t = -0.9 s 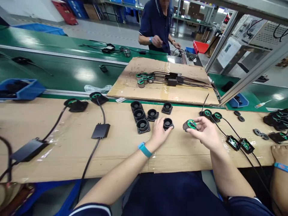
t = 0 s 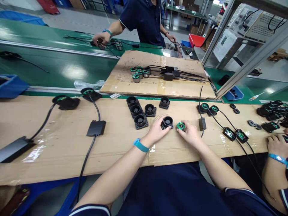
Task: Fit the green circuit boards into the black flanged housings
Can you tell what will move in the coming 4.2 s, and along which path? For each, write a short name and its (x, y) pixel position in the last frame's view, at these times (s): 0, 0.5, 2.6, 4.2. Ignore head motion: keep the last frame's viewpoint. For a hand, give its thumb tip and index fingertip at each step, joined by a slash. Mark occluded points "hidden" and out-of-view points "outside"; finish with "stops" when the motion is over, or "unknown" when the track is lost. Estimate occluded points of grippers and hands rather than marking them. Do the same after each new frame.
black flanged housing: (167, 122) (167, 122) (123, 101) (81, 110)
black flanged housing: (140, 121) (140, 121) (140, 121) (155, 127)
round green circuit board with cable: (181, 126) (181, 121) (123, 97) (75, 106)
left hand: (171, 127)/(169, 116) (171, 127)/(169, 117) (174, 149)/(169, 131) (155, 134)/(154, 118)
right hand: (179, 129)/(180, 122) (178, 125)/(183, 117) (81, 111)/(94, 96) unknown

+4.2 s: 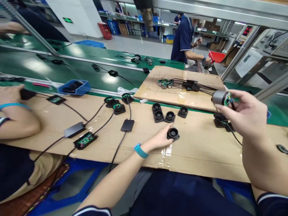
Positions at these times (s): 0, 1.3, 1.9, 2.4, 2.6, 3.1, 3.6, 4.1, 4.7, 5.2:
black flanged housing: (173, 134) (178, 137) (178, 137) (182, 132) (181, 134) (140, 105) (140, 110) (125, 98) stops
round green circuit board with cable: hidden (181, 136) (179, 135) (185, 132) (183, 133) (143, 100) (140, 107) (125, 96) (124, 94) (124, 94)
round green circuit board with cable: hidden hidden hidden hidden hidden hidden hidden hidden (164, 82) (195, 78)
left hand: (173, 140)/(174, 124) (183, 143)/(183, 131) (185, 149)/(179, 124) (171, 135)/(170, 123) (168, 134)/(169, 125) (178, 141)/(168, 126) (138, 134)/(137, 132) (109, 127)/(108, 126) (109, 122)/(106, 119) (163, 119)/(156, 112)

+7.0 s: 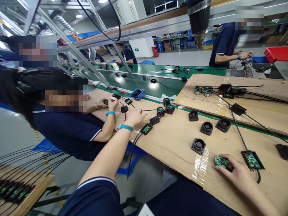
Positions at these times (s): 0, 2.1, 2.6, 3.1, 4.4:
black flanged housing: (161, 113) hidden (140, 109) stops
black flanged housing: (167, 103) (167, 103) (168, 101) hidden (151, 113)
round green circuit board with cable: (160, 110) hidden (138, 107) stops
round green circuit board with cable: (166, 100) (166, 100) (167, 100) hidden (151, 110)

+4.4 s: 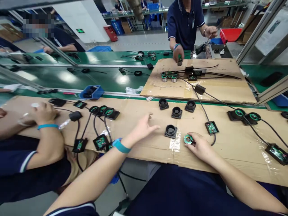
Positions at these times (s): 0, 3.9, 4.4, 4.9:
black flanged housing: (171, 131) hidden hidden (125, 110)
round green circuit board with cable: (188, 140) hidden hidden (123, 108)
right hand: (188, 143)/(187, 135) (198, 146)/(198, 142) unknown

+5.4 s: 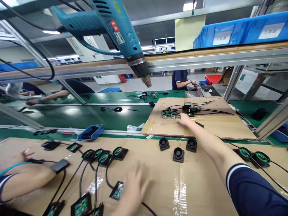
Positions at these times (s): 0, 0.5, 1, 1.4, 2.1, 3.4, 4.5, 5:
black flanged housing: (179, 155) (179, 155) (181, 154) (184, 170) (187, 178) (188, 166) (212, 164) (233, 155)
round green circuit board with cable: (179, 118) (173, 117) (201, 182) (202, 183) (192, 179) (193, 168) (216, 163) (237, 153)
left hand: (146, 178)/(144, 164) (127, 198)/(121, 203) (187, 159)/(182, 152) (195, 181)/(184, 162) (190, 182)/(189, 169) (172, 175)/(172, 161) (215, 169)/(213, 156) (226, 157)/(221, 142)
right hand: (177, 120)/(180, 117) (173, 120)/(174, 116) (200, 188)/(199, 175) (200, 188)/(197, 174) (188, 183)/(189, 171) (187, 178)/(187, 166) outside (283, 210)/(278, 193)

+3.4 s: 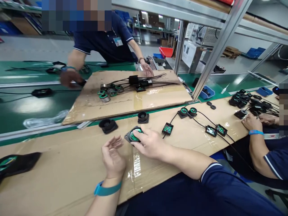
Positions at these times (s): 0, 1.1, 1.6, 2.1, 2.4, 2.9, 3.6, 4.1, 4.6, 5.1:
black flanged housing: (134, 136) (161, 126) (175, 114) (172, 115) (172, 115) (172, 115) (172, 115) hidden hidden hidden
black flanged housing: (143, 117) (143, 117) (143, 117) (135, 130) (130, 135) (129, 134) (130, 136) (128, 136) (135, 138) (139, 140)
round green circuit board with cable: (136, 134) (162, 124) (176, 111) (169, 113) hidden hidden hidden hidden hidden hidden
round green circuit board with cable: hidden hidden hidden hidden hidden (101, 97) (148, 136) (147, 137) (142, 137) (139, 139)
left hand: (113, 150)/(115, 138) (163, 129)/(161, 120) (170, 118)/(166, 107) (136, 132)/(134, 122) (128, 140)/(124, 129) (128, 140)/(124, 130) (134, 137)/(123, 129) (136, 137)/(122, 131) (139, 139)/(133, 132) (140, 142)/(138, 133)
right hand: (132, 145)/(133, 136) (184, 166)/(178, 152) (199, 135)/(199, 128) (172, 114)/(173, 107) (106, 100)/(111, 94) (99, 100)/(103, 95) (145, 141)/(145, 133) (145, 143)/(144, 135) (139, 143)/(140, 133) (135, 145)/(138, 136)

